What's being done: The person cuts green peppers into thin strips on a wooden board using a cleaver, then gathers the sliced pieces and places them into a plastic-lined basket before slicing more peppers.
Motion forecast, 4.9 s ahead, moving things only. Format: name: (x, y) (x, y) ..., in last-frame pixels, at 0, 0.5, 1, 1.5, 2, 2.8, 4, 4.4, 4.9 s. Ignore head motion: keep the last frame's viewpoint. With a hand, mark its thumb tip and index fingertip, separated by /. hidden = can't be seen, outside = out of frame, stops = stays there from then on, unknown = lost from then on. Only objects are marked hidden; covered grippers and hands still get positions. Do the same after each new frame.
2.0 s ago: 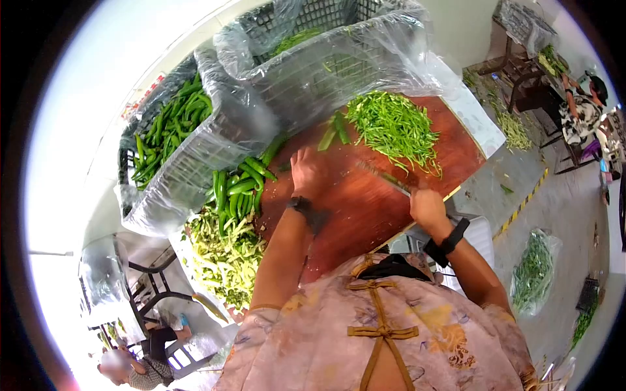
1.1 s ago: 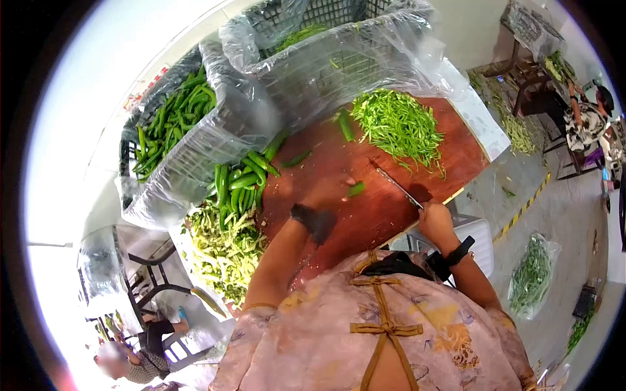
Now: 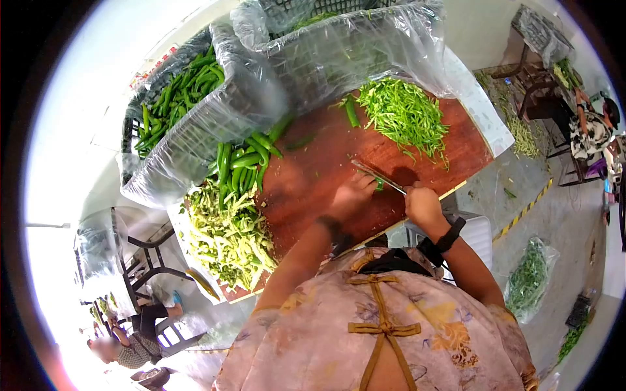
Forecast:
steel cleaver: (379, 177) (373, 178) (370, 169) (369, 176) (377, 175) (374, 159) (377, 175) (360, 158) (375, 174)
green pepper piece: (375, 182) (370, 179) (370, 177) (369, 180) (372, 175) (373, 174) (376, 178) (368, 170) (374, 177)
right hand: (407, 195)/(408, 195) (405, 194)/(405, 195) (397, 183)/(400, 186) (399, 197)/(399, 197) (403, 193)/(406, 195) (397, 179)/(400, 181) (401, 196)/(405, 198) (388, 177)/(390, 181) (400, 195)/(403, 198)

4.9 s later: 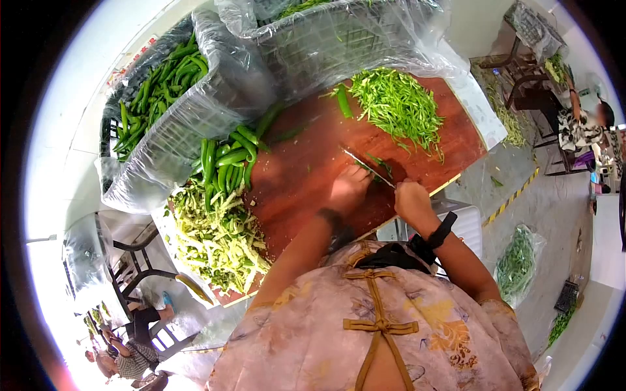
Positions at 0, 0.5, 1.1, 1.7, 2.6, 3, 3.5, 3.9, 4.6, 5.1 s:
steel cleaver: (370, 168) (358, 144) (365, 166) (369, 166) (365, 171) (366, 172) (368, 174) (370, 169) (351, 151) (370, 178)
right hand: (397, 190)/(399, 193) (380, 165)/(385, 168) (392, 189)/(395, 191) (394, 187)/(399, 190) (392, 190)/(397, 193) (396, 196)/(397, 197) (397, 197)/(398, 197) (393, 188)/(398, 192) (377, 173)/(380, 175) (394, 201)/(398, 203)

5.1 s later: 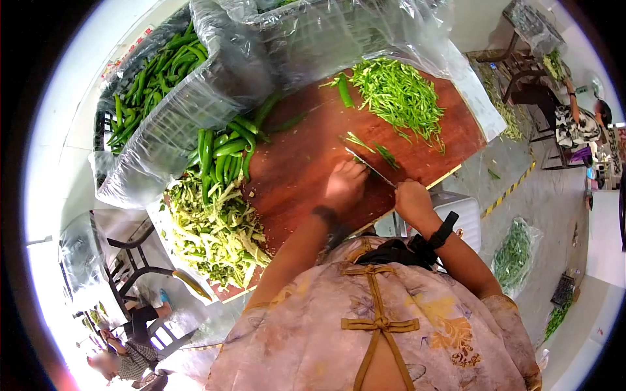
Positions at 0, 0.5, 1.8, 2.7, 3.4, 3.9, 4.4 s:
steel cleaver: (372, 168) (366, 165) (354, 151) (367, 169) (350, 152) (363, 185) (394, 106)
left hand: (360, 181)/(366, 170) (362, 182)/(365, 175) (358, 183)/(364, 172) (354, 175)/(360, 166) (353, 176)/(358, 166) (318, 159)/(319, 154) (320, 157)/(324, 149)
right hand: (396, 191)/(400, 194) (393, 192)/(395, 196) (379, 176)/(382, 180) (393, 194)/(397, 198) (378, 178)/(380, 179) (394, 199)/(394, 194) (411, 137)/(411, 139)

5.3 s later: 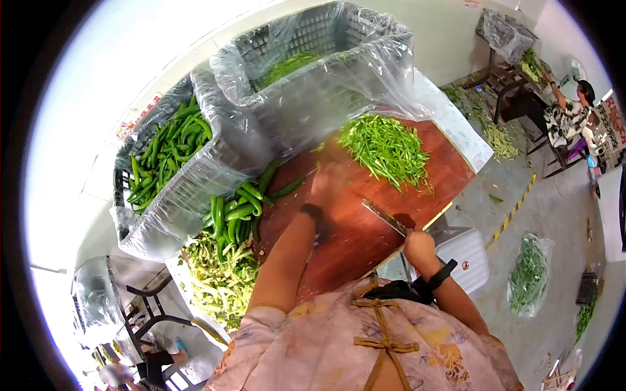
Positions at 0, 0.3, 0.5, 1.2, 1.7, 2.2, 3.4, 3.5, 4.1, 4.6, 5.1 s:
steel cleaver: (385, 218) (385, 215) (387, 212) (383, 213) (384, 214) (373, 220) (366, 203) (369, 212) (360, 210) (373, 223) (366, 209)
green pepper piece: (337, 156) (342, 183) (339, 188) (342, 214) (362, 222) (371, 223) (367, 218) (366, 218) (361, 217) stops
left hand: (340, 176)/(342, 168) (344, 189)/(338, 187) (342, 187)/(333, 180) (335, 219)/(338, 212) (356, 224)/(356, 217) (363, 233)/(370, 222) (368, 233)/(373, 220) (368, 233)/(374, 219) (366, 233)/(372, 221) stops
right hand: (409, 236)/(410, 236) (408, 234)/(409, 233) (408, 233)/(409, 232) (407, 235)/(408, 234) (409, 234)/(409, 233) (399, 234)/(402, 237) (393, 220)/(394, 221) (397, 228)/(398, 229) (388, 225)/(389, 225) (401, 240)/(404, 242) (388, 227)/(394, 230)

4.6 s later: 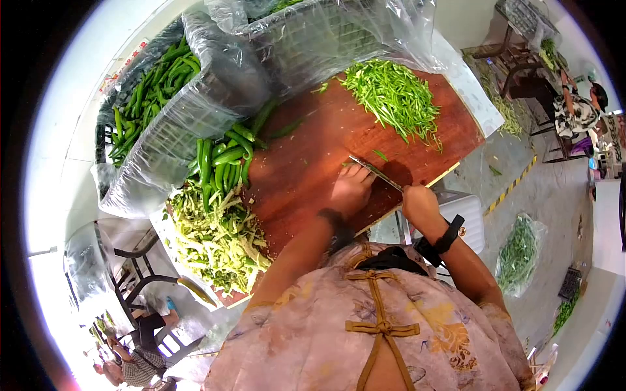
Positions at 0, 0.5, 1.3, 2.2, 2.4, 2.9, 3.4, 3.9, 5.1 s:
steel cleaver: (377, 173) (370, 157) (366, 150) (369, 156) (370, 172) (353, 154) (367, 171) (358, 145) (350, 158)
left hand: (368, 184)/(375, 171) (365, 184)/(372, 171) (365, 185)/(371, 172) (362, 184)/(367, 172) (363, 185)/(369, 173) (361, 183)/(368, 172) (360, 185)/(366, 174) (360, 185)/(365, 173) (354, 184)/(360, 172)
right hand: (406, 195)/(408, 197) (393, 179)/(398, 183) (392, 174)/(394, 175) (391, 179)/(397, 182) (396, 193)/(401, 197) (382, 171)/(386, 174) (395, 192)/(399, 196) (383, 170)/(387, 173) (381, 178)/(382, 180)

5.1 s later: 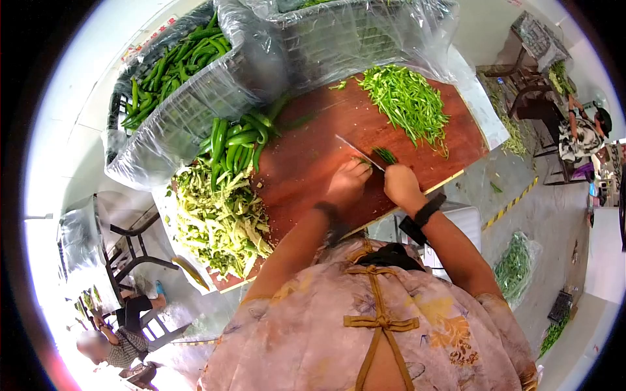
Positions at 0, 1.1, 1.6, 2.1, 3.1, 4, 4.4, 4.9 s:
steel cleaver: (361, 153) (364, 157) (349, 148) (365, 164) (360, 164) (355, 165) (356, 147) (348, 159)
left hand: (362, 179)/(369, 168) (361, 181)/(369, 168) (362, 181)/(368, 168) (360, 182)/(368, 170) (356, 182)/(363, 171) (351, 184)/(360, 171) stops
right hand: (389, 176)/(390, 178) (387, 176)/(393, 179) (375, 168)/(379, 171) (390, 184)/(395, 186) (387, 183)/(391, 186) (383, 182)/(387, 185) (380, 167)/(385, 171) (377, 177)/(381, 180)

